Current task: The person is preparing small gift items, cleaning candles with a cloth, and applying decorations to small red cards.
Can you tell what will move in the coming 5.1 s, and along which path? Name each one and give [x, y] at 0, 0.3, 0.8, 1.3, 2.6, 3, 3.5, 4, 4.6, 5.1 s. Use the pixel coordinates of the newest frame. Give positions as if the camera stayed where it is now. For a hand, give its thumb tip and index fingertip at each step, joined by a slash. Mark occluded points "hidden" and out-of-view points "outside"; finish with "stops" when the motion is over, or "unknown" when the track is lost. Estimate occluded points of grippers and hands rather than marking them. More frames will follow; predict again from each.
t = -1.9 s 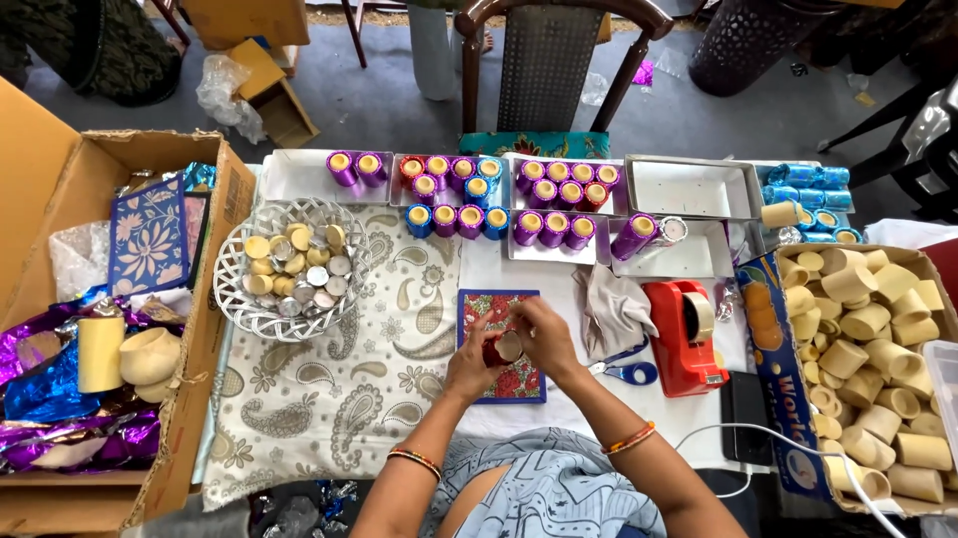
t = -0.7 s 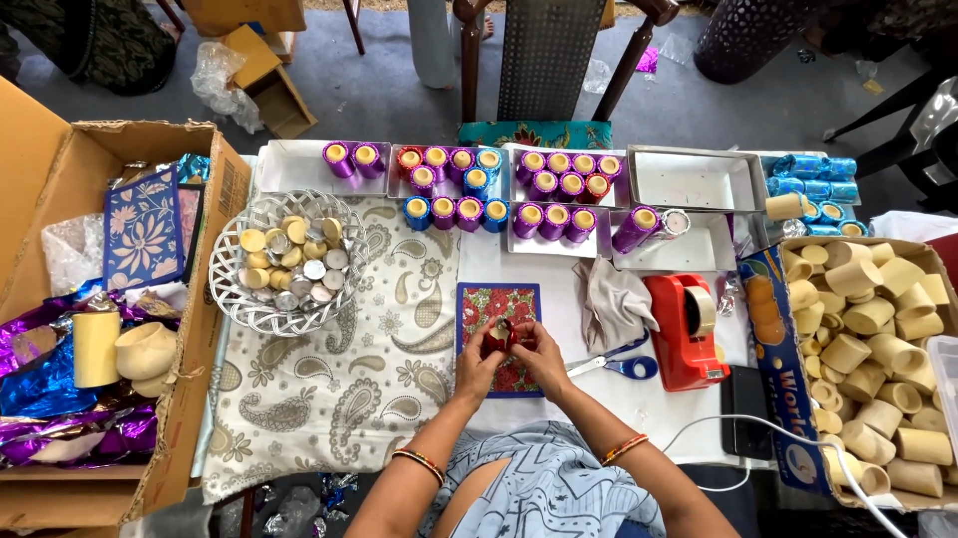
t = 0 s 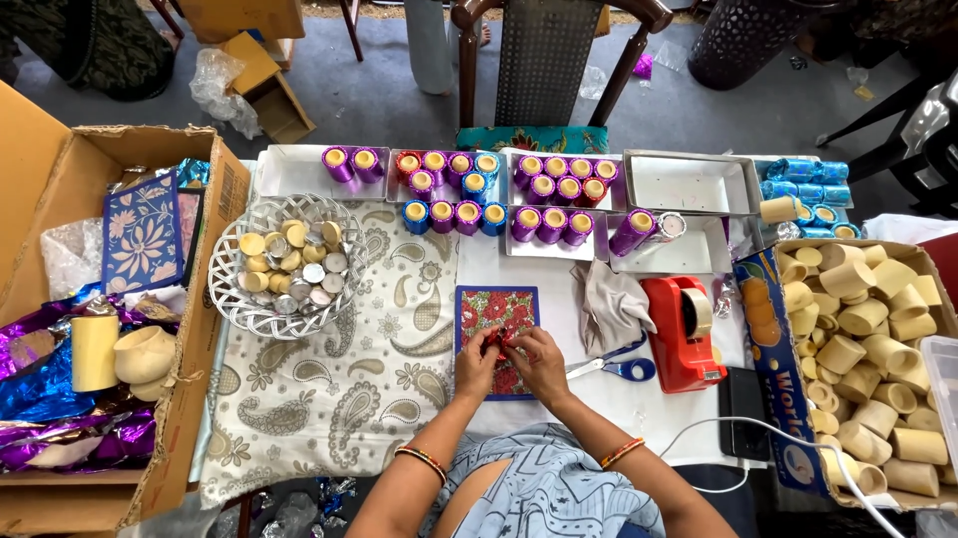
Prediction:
left hand: [496, 342]/[498, 326] [492, 344]/[504, 329] [494, 331]/[480, 310] [510, 362]/[497, 321] [507, 367]/[504, 354] [507, 367]/[498, 357] [513, 365]/[501, 348] [519, 363]/[505, 322] [508, 335]/[503, 331] [505, 332]/[505, 329]
right hand: [508, 350]/[511, 342] [510, 354]/[508, 348] [502, 357]/[497, 323] [504, 318]/[502, 309] [513, 352]/[511, 336] [516, 359]/[507, 338] [510, 370]/[509, 363] [521, 351]/[521, 319] [516, 343]/[520, 334] [519, 349]/[519, 340]

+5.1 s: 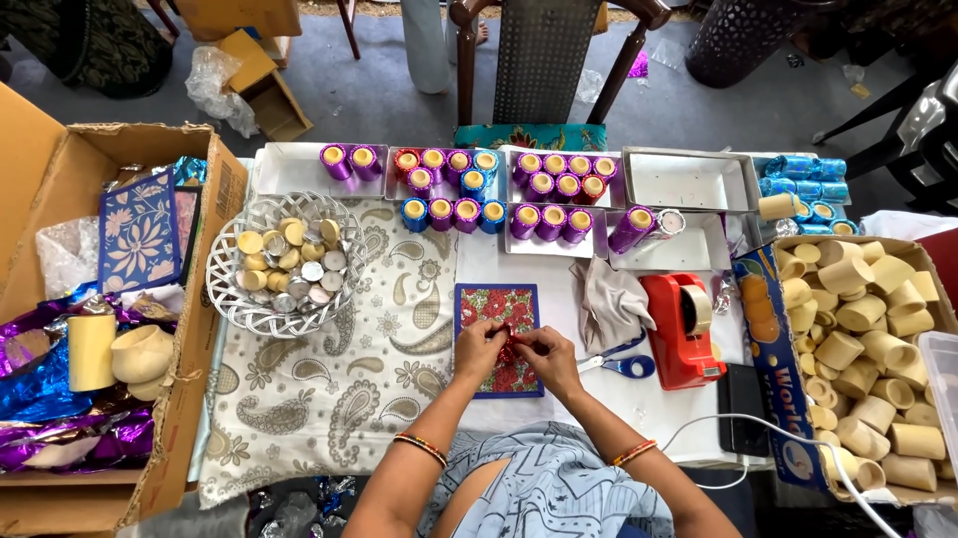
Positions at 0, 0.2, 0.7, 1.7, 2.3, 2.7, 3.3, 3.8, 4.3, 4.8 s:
left hand: [504, 330]/[504, 327] [505, 329]/[504, 327] [512, 332]/[505, 325] [513, 352]/[509, 332] [513, 350]/[508, 346] [513, 350]/[510, 344] [509, 364]/[503, 322] [513, 362]/[510, 345] [513, 358]/[512, 351] [513, 369]/[510, 355]
right hand: [518, 346]/[518, 338] [519, 346]/[516, 338] [514, 344]/[508, 329] [519, 348]/[513, 340] [515, 357]/[509, 334] [514, 348]/[510, 336] [512, 357]/[507, 344] [527, 367]/[516, 353] [634, 334]/[637, 327] [722, 358]/[721, 355]

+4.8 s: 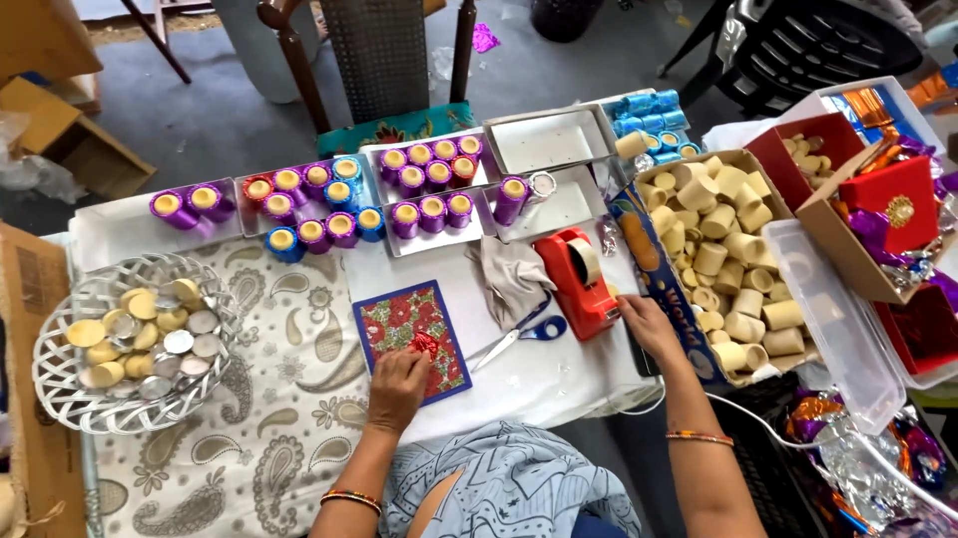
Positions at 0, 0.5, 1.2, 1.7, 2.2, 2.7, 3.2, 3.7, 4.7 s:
piece of clear tape: hidden hidden [611, 312] [610, 314] [504, 345] [422, 349] [421, 351] hidden hidden
left hand: [436, 369]/[430, 356] [433, 358]/[426, 351] [431, 358]/[425, 348] [431, 358]/[425, 349] [425, 364]/[428, 344] [424, 361]/[396, 324] [422, 363]/[386, 323] [417, 366]/[414, 328] [412, 369]/[424, 345]
right hand: [622, 301]/[622, 297] [609, 301]/[603, 300] [617, 317]/[617, 323] [609, 317]/[606, 315] [513, 346]/[512, 349] [422, 351]/[433, 358] [424, 353]/[436, 357] [425, 352]/[451, 357] [439, 353]/[451, 354]

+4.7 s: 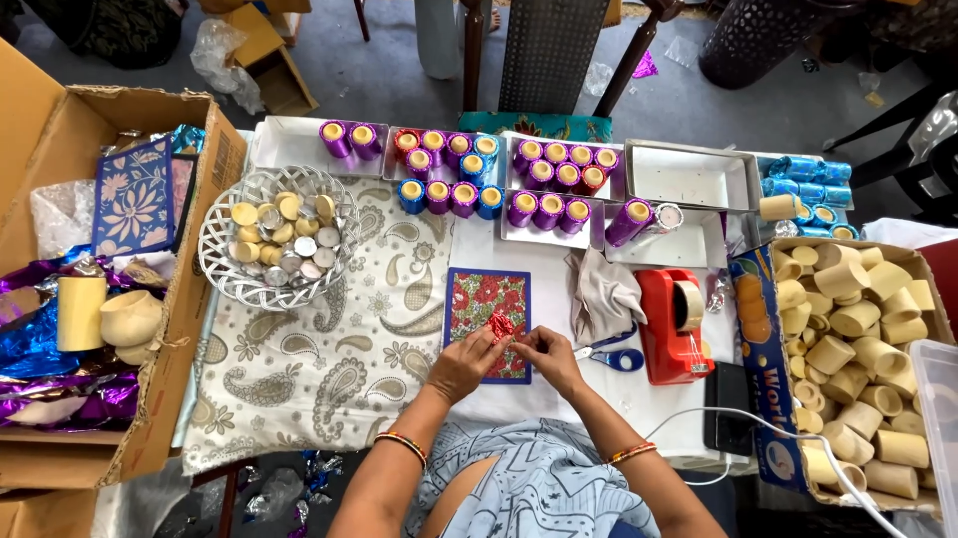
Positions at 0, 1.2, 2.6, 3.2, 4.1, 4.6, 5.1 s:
left hand: [488, 352]/[506, 334] [511, 337]/[490, 292] [496, 362]/[481, 342] [497, 358]/[500, 344] [498, 355]/[497, 342] stops
right hand: [516, 346]/[526, 351] [535, 317]/[529, 317] [531, 346]/[533, 340] [504, 343]/[506, 336] [510, 356]/[506, 346] [505, 356]/[503, 345] [504, 363]/[501, 342]

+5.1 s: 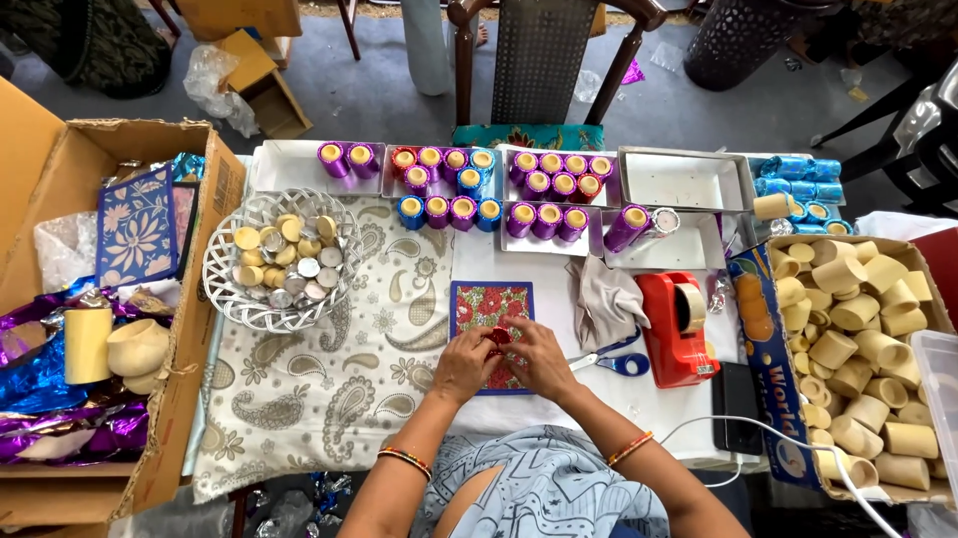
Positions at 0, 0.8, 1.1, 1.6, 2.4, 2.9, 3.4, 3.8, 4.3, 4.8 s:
red foil-wrapped tube: [498, 339] [498, 337] [497, 334] [501, 344] [493, 341] [497, 343] [492, 347] [495, 352] [492, 353] [485, 354]
right hand: [504, 370]/[500, 349] [501, 364]/[502, 347] [505, 361]/[501, 354] [505, 341]/[509, 332] [503, 335]/[509, 333] [503, 344]/[502, 335] [498, 340]/[506, 336] [497, 347]/[503, 340] [496, 351]/[503, 341] [601, 427]/[581, 392]

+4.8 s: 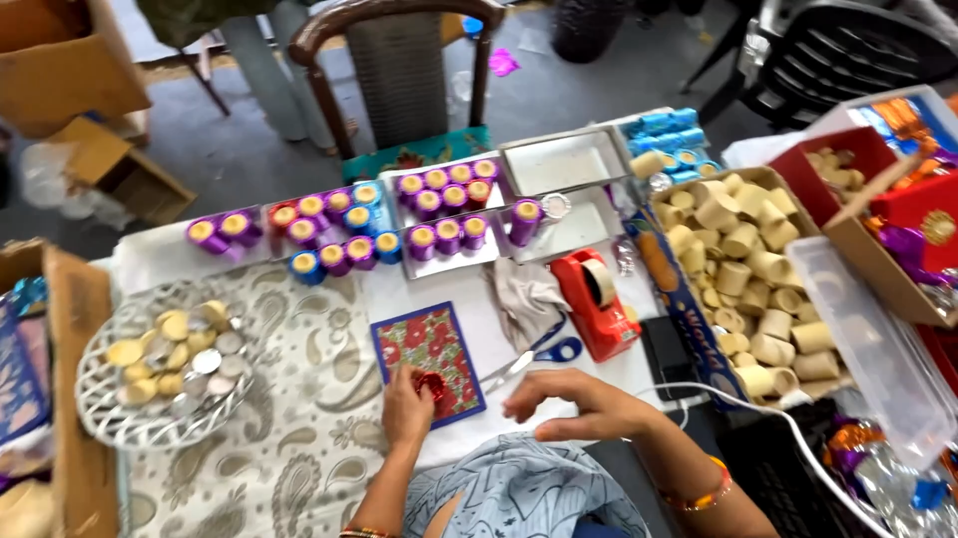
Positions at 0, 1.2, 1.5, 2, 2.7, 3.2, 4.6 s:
round cream lid: hidden hidden hidden [600, 261] [428, 389] [414, 393] hidden
left hand: [426, 387]/[421, 375] [424, 384]/[422, 374] [424, 385]/[423, 375] [419, 386]/[417, 376] [415, 386]/[419, 373] [437, 397]/[422, 373] [443, 406]/[423, 376]
right hand: [534, 432]/[509, 403] [698, 289]/[707, 289] [689, 287]/[695, 287] [591, 270]/[604, 258] [436, 401]/[418, 384] [426, 398]/[422, 390] [432, 393]/[432, 385]

